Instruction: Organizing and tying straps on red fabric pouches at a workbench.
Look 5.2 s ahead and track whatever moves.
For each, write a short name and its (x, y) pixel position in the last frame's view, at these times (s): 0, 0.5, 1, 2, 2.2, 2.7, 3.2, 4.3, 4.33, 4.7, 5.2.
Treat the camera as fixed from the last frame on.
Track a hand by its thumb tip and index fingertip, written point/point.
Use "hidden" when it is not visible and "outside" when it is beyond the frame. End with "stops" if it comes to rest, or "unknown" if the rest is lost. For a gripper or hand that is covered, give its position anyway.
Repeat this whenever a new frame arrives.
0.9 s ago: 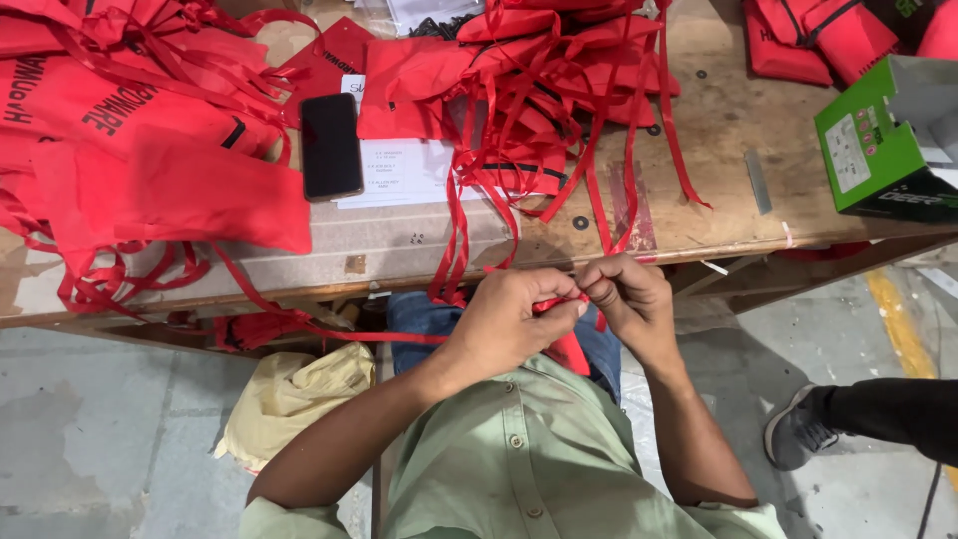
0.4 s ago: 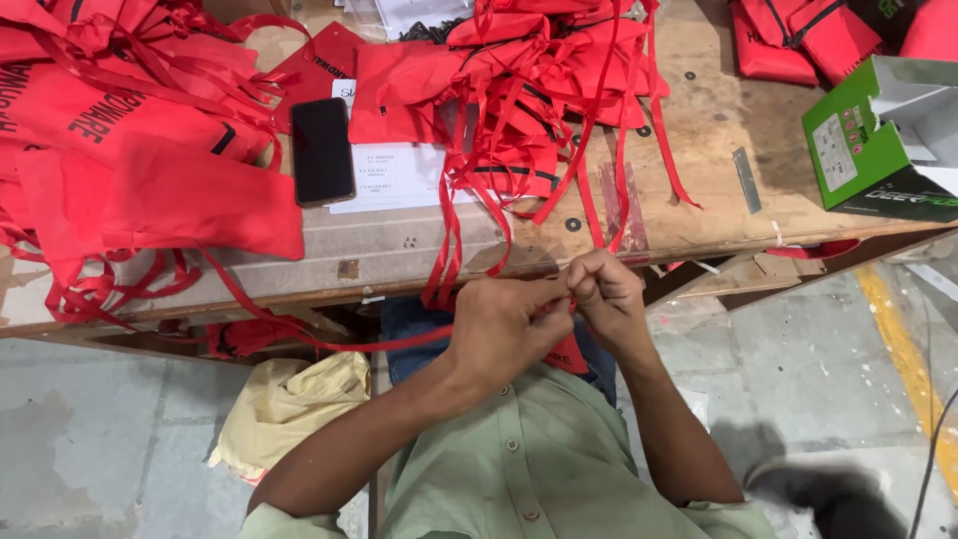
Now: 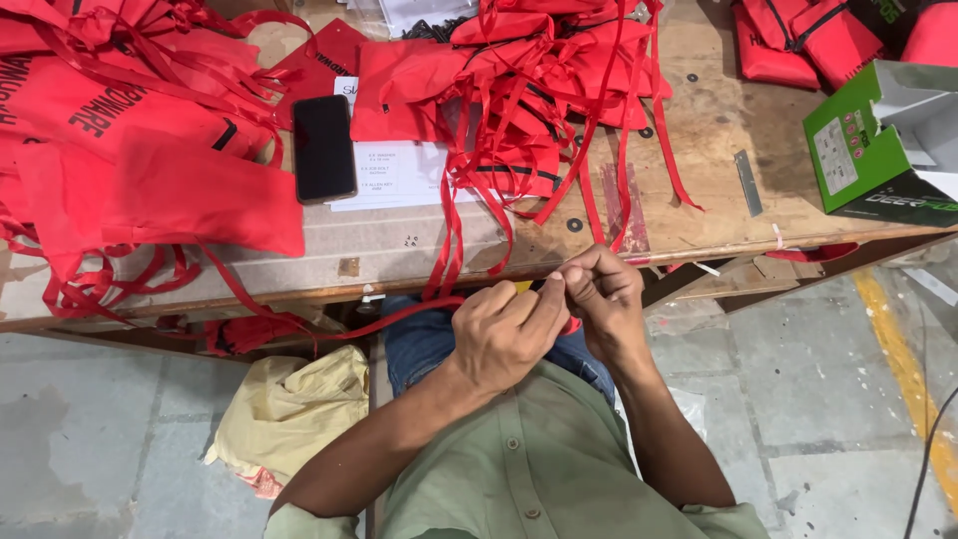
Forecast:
red fabric pouch with straps: (569, 323) (557, 321) (523, 324) (539, 323) (544, 313) (527, 310) (510, 341) (558, 336) (559, 336) (563, 339) (553, 334)
left hand: (560, 295)/(559, 275) (555, 287)/(556, 270) (547, 291)/(554, 285) (557, 300)/(567, 294) (543, 294)/(542, 288) (544, 332)/(542, 315) (528, 295)/(543, 294) (545, 307)/(548, 290) (546, 306)/(548, 289) (555, 310)/(562, 291) (547, 299)/(541, 285)
right hand: (572, 269)/(566, 276) (566, 285)/(562, 271) (564, 297)/(571, 284) (598, 298)/(589, 287) (611, 292)/(600, 282) (586, 283)/(586, 283) (554, 316)/(549, 309) (556, 284)/(554, 283) (556, 283)/(554, 284) (557, 290)/(553, 295) (553, 305)/(555, 280)

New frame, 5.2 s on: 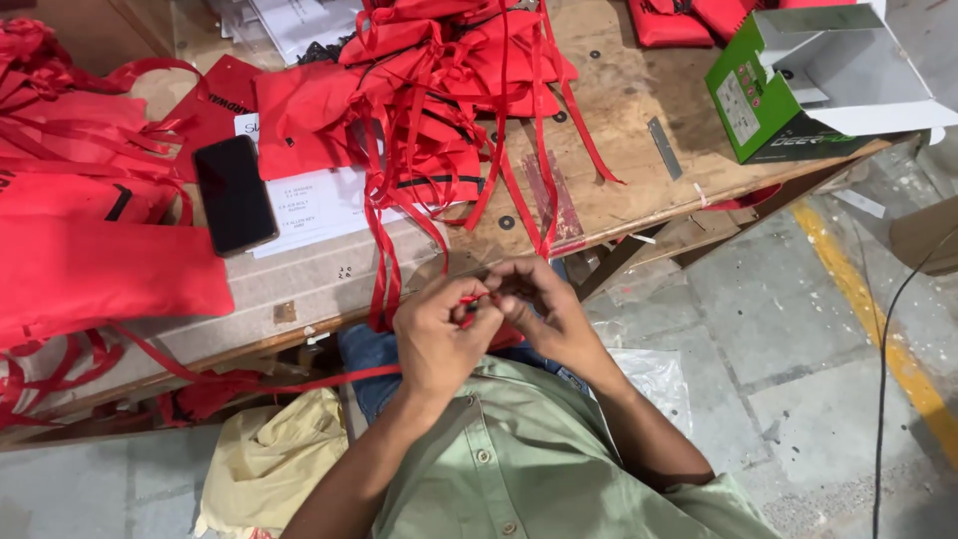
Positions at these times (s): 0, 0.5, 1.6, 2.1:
red fabric pouch with straps: (503, 334) (486, 330) (492, 331) (459, 327)
left hand: (490, 300)/(481, 288) (495, 302)/(503, 294) (507, 310)/(513, 305) (452, 294)/(460, 292)
right hand: (499, 305)/(496, 279) (507, 312)/(512, 290) (530, 307)/(520, 296) (589, 263)/(597, 253)

